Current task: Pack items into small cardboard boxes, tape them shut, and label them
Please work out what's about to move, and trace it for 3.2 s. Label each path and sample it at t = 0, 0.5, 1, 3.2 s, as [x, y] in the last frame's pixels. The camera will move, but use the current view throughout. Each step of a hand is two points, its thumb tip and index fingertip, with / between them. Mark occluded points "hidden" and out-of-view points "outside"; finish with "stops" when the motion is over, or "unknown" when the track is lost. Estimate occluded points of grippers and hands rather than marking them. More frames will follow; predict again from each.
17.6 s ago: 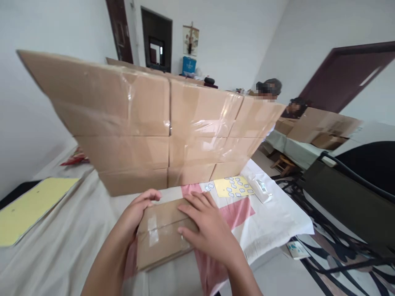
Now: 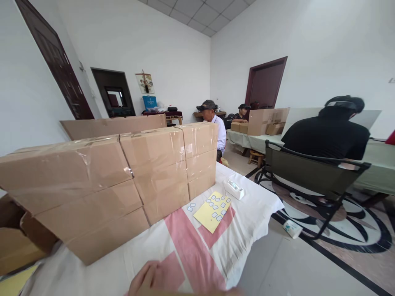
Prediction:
taped small cardboard box: hidden hidden [261, 260] [217, 165]

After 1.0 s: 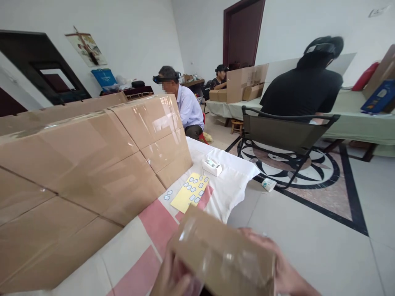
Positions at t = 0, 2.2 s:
taped small cardboard box: [222, 257] [187, 147]
left hand: [202, 232]/[195, 221] [161, 281]/[159, 272]
right hand: outside/[245, 241] [189, 198]/[184, 190]

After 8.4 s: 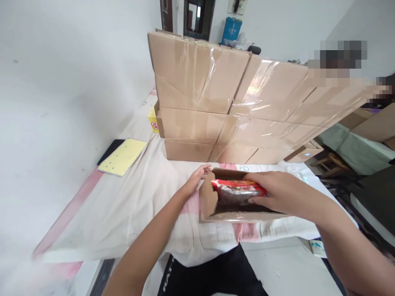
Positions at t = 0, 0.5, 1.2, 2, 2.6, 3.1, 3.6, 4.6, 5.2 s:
small cardboard box with flaps: [241, 198] [238, 199] [234, 201] [224, 202] [222, 202] [224, 198] [213, 195] [212, 184] [212, 184]
red snack packet: [238, 192] [228, 195] [224, 192] stops
right hand: [250, 197]/[245, 187] [239, 197]/[230, 189] [267, 207]/[261, 195] [260, 201]/[257, 190] [262, 201]/[254, 195] [262, 201]/[255, 196] [264, 201]/[257, 197] [323, 188]/[313, 187] [307, 183]/[307, 188]

